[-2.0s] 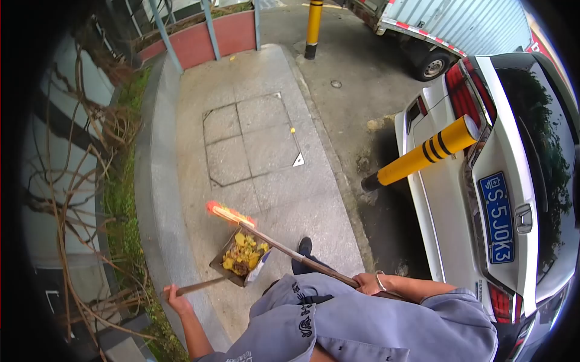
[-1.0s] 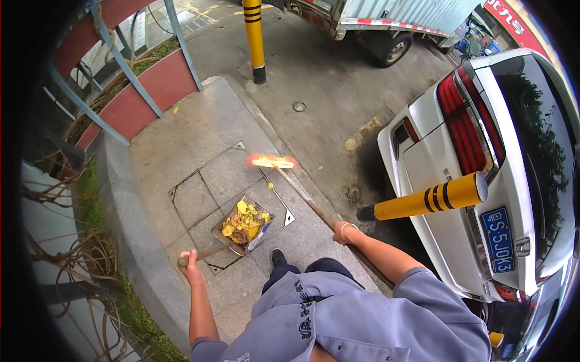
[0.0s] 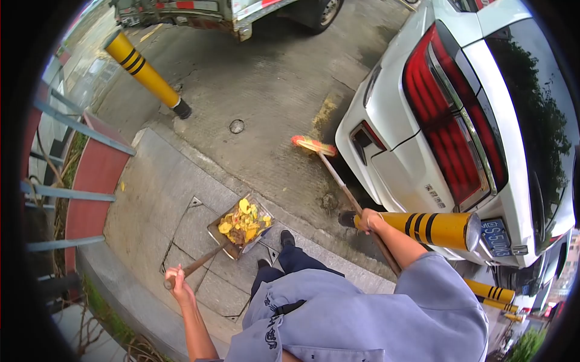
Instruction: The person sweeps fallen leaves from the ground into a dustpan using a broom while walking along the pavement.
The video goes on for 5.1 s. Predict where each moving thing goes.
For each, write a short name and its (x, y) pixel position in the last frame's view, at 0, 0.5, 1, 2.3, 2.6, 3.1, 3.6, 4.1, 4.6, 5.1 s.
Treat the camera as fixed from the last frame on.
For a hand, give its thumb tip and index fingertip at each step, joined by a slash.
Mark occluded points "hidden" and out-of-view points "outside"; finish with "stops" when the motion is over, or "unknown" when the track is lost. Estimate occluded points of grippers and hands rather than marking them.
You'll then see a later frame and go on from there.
orange broom with wooden handle: (344, 188) (340, 207) (315, 212) (305, 200) (328, 195) (245, 188) (138, 182) (98, 171) (91, 177) (86, 193)
long-handled metal dustpan: (241, 225) (259, 161) (275, 153) (273, 154) (252, 159) (148, 217) (111, 237) (88, 215) (80, 210) (85, 230)
left hand: (181, 273)/(178, 280) (200, 169)/(193, 173) (239, 141)/(231, 141) (226, 131)/(218, 132) (161, 165)/(156, 171) (118, 268)/(121, 275) (107, 282)/(110, 287) (87, 256)/(89, 260) (82, 237)/(83, 239) (94, 273)/(95, 275)
right hand: (364, 229)/(366, 229) (356, 262)/(356, 263) (319, 263)/(320, 267) (327, 277)/(327, 278) (352, 271)/(353, 270) (306, 239)/(312, 237) (180, 196)/(183, 192) (111, 153)/(114, 150) (99, 160)/(101, 158) (90, 176)/(91, 173)

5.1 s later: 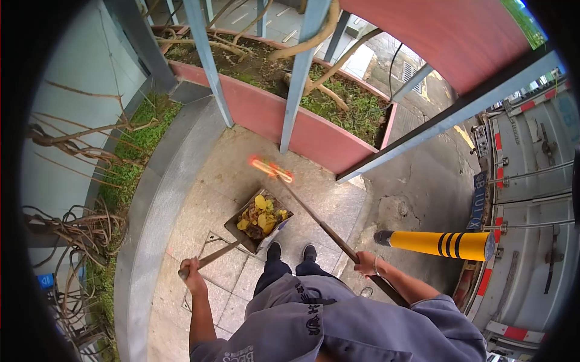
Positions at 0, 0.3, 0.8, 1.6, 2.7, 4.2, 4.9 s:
orange broom with wooden handle: (319, 222) (273, 220) (293, 224) (348, 254) (478, 180) (476, 172) (472, 182)
long-handled metal dustpan: (258, 221) (224, 238) (223, 233) (300, 221) (476, 188) (478, 150) (477, 149)
left hand: (194, 259)/(194, 267) (177, 285)/(177, 291) (173, 274)/(172, 280) (249, 222)/(241, 226) (471, 151)/(470, 150) (474, 131)/(474, 129) (473, 125)/(473, 122)
right hand: (355, 266)/(357, 265) (306, 250)/(309, 248) (345, 271)/(345, 269) (367, 324)/(369, 323) (470, 196)/(469, 199) (478, 182)/(476, 185) (472, 186)/(470, 189)

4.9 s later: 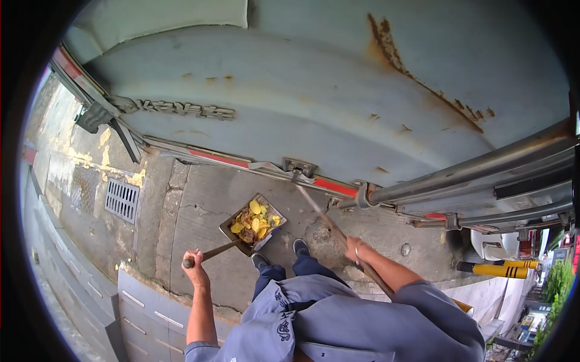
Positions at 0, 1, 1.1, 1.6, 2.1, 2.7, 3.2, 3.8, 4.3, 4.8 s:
orange broom with wooden handle: (326, 220) (363, 266) (338, 258) (297, 220) (224, 239) (158, 230) (146, 203) (114, 183) hidden hidden
long-handled metal dustpan: (253, 224) (276, 230) (276, 231) (235, 245) (167, 302) (138, 329) (138, 302) hidden hidden (43, 165)
left hand: (201, 253)/(198, 260) (228, 254)/(222, 259) (229, 255)/(224, 260) (189, 279)/(190, 286) (160, 315)/(163, 322) (152, 343)/(157, 347) (160, 329)/(159, 333) (82, 265)/(83, 268) unknown
right hand: (349, 253)/(351, 252) (367, 297)/(371, 300) (362, 308)/(365, 310) (329, 256)/(333, 257) (295, 267)/(298, 259) (154, 242)/(158, 233) (146, 194)/(152, 188) (108, 198)/(114, 196) unknown

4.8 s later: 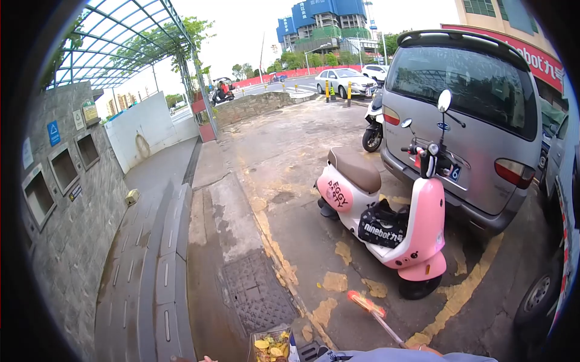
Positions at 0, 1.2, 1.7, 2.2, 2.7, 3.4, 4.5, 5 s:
orange broom with wooden handle: hidden (289, 193) (271, 171) (246, 155) (228, 142) (228, 139) (230, 142) hidden
long-handled metal dustpan: (273, 347) (232, 191) (222, 169) (216, 164) (222, 177) (222, 162) stops
left hand: (206, 356)/outside (200, 194)/(202, 196) (201, 171)/(201, 173) (202, 166)/(203, 167) (214, 180)/(213, 182) (233, 143)/(234, 142) (233, 143)/(237, 144) unknown

